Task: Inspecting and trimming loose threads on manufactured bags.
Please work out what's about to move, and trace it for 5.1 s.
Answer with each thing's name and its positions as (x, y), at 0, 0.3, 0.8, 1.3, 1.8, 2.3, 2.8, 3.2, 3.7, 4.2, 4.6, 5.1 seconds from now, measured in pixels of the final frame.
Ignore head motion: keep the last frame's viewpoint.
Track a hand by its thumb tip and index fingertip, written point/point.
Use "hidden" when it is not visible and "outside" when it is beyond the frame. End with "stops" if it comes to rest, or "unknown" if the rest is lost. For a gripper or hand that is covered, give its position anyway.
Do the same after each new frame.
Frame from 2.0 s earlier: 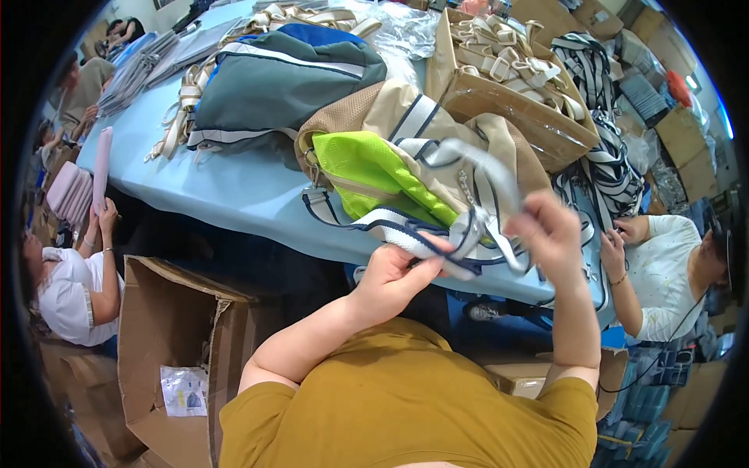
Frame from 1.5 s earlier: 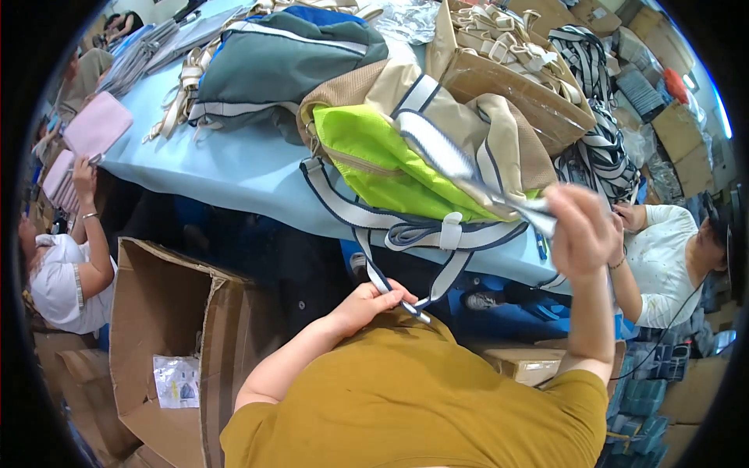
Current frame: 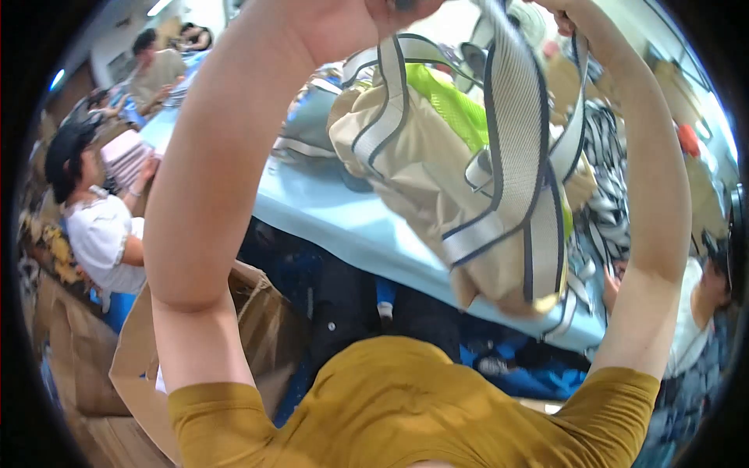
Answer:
beige duffel bag with lime green top: (456, 187) (330, 203) (336, 251) (338, 259) (373, 241) (370, 248) (357, 253) (342, 265) (343, 261) (342, 253) (351, 270) (309, 275)
right hand: (560, 3)/outside outside (375, 96)/(350, 90) (391, 110)/(380, 93) (387, 104)/(376, 113) (389, 81)/(377, 90) (386, 97)/(372, 104) (396, 133)/(374, 117) (395, 149)/(380, 132) (401, 149)/(394, 156) (384, 88)/(375, 101) (396, 288)/(412, 272)

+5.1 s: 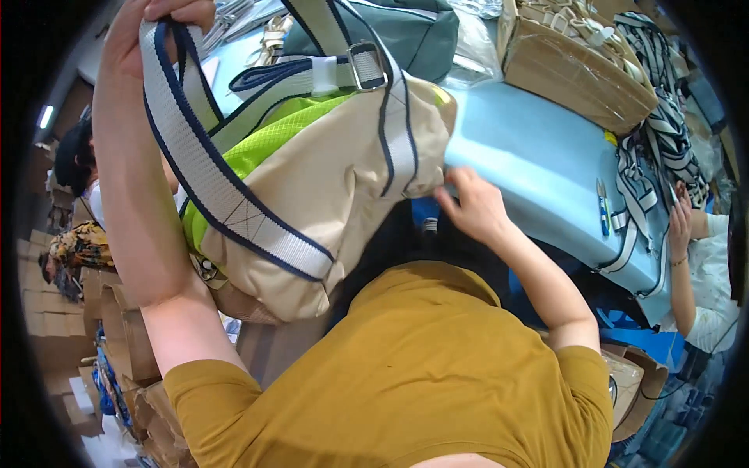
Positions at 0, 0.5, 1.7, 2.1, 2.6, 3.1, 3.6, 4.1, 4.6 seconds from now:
beige duffel bag with lime green top: (316, 193) (298, 183) (364, 202) (360, 180) (359, 177) (363, 185) (367, 182) (378, 185) (367, 192)
right hand: (435, 200)/(452, 182) (464, 159)/(448, 155) (390, 127)/(417, 141) (387, 93)/(403, 122) (404, 115)/(394, 82) (366, 114)/(379, 94) (359, 96)/(367, 99) (386, 105)/(401, 102) (390, 117)/(379, 105)

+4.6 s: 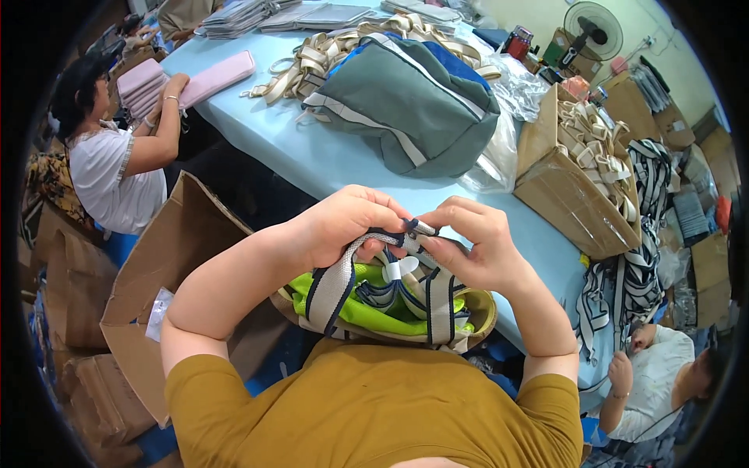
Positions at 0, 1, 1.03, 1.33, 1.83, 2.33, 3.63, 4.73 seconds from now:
beige duffel bag with lime green top: (384, 304) (402, 301) (406, 301) (423, 298) (421, 301) (406, 307) (437, 306) (429, 295)
green and blue thread snips: hidden (568, 320) (568, 320) (568, 320) (568, 320) (568, 320) (564, 322) (495, 254)
left hand: (401, 222)/(412, 223) (412, 212)/(414, 207) (409, 212)/(413, 207) (385, 207)/(399, 195) (405, 197)/(413, 236) (402, 181)/(406, 228) (469, 225)/(470, 234) (459, 224)/(461, 236)
right hand: (429, 241)/(424, 227) (435, 245)/(426, 216) (439, 245)/(428, 218) (427, 225)/(419, 229) (443, 215)/(433, 232) (432, 244)/(453, 207) (558, 327)/(566, 332) (486, 269)/(491, 248)

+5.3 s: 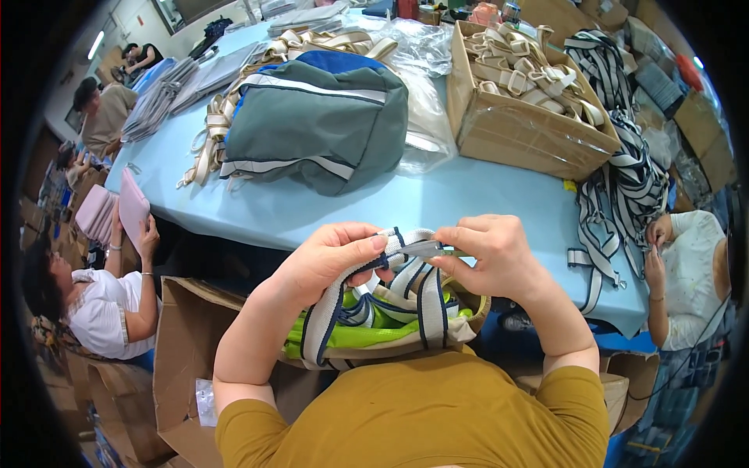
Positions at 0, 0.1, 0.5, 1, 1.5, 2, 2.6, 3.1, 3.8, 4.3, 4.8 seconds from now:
beige duffel bag with lime green top: (384, 321) (384, 320) (381, 322) (377, 320) (371, 323) (365, 335) (337, 300) (246, 170) (355, 248) (315, 217) (315, 223)
green and blue thread snips: (438, 248) (440, 248) (481, 208) (515, 211) (521, 224) stops
left hand: (384, 238)/(397, 246) (383, 237)/(396, 246) (373, 240)/(387, 244) (331, 207)/(368, 238) (326, 257)/(338, 244) (332, 286)/(340, 258) unknown
right hand: (441, 259)/(443, 241) (439, 259)/(443, 240) (465, 225)/(471, 204) (510, 219)/(519, 209) (437, 267)/(426, 215) (382, 275)/(380, 256) (488, 176)/(474, 166) (513, 163)/(501, 159) (501, 200)/(491, 202) (454, 209)/(447, 214) (452, 216)/(446, 220)

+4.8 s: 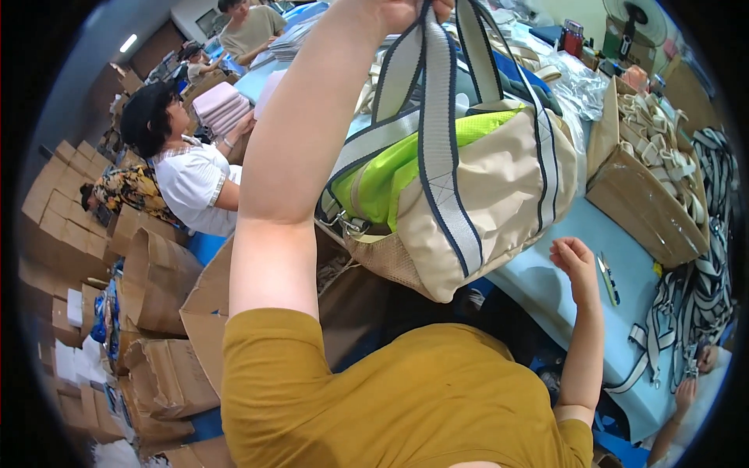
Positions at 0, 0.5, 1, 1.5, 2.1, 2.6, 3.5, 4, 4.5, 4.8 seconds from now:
beige duffel bag with lime green top: (451, 193) (452, 190) (461, 148) (656, 125) (649, 98) stops
grey-green duffel bag with blue trim: (491, 82) (491, 82) (491, 82) (491, 82) (485, 95) (488, 139) (502, 177) (505, 177) (504, 186) (495, 186)
right hand: (561, 242)/(554, 244) (568, 187)/(576, 177) (597, 175)/(592, 155) (724, 190)/(718, 182) (560, 106)/(570, 99) (589, 107)/(589, 104) (491, 282)/(492, 257) (528, 236)/(547, 202) (534, 253)/(563, 214) (534, 250)/(559, 212)

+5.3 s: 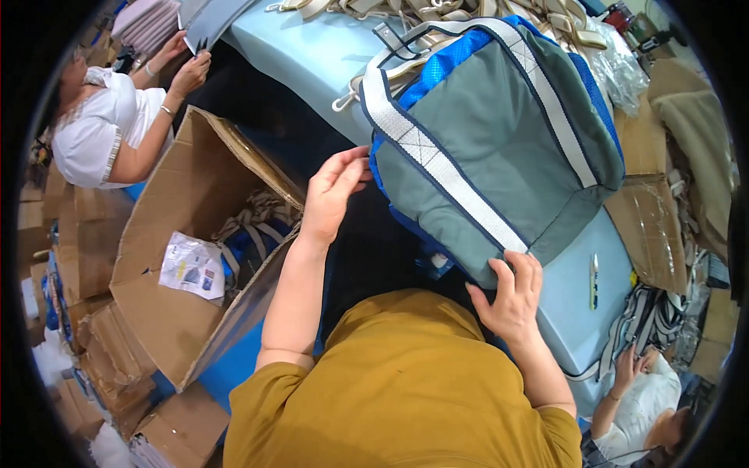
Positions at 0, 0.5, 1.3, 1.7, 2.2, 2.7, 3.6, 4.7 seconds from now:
grey-green duffel bag with blue trim: (491, 152) (517, 154) (533, 156) (532, 161) (509, 148) (520, 157) (510, 170) (500, 177)
left hand: (356, 161)/(364, 149) (403, 167)/(409, 150) (444, 153)/(444, 154) (437, 134)/(466, 139) (396, 122)/(436, 115) (395, 106)/(429, 103) (344, 155)/(356, 147) (343, 130)/(344, 129)
right hand: (482, 285)/(500, 263) (530, 280)/(539, 255) (520, 125)/(537, 155) (512, 129)/(509, 159) (617, 193)/(603, 182) (537, 223)/(532, 236) (498, 295)/(510, 285) (597, 137)/(616, 119)

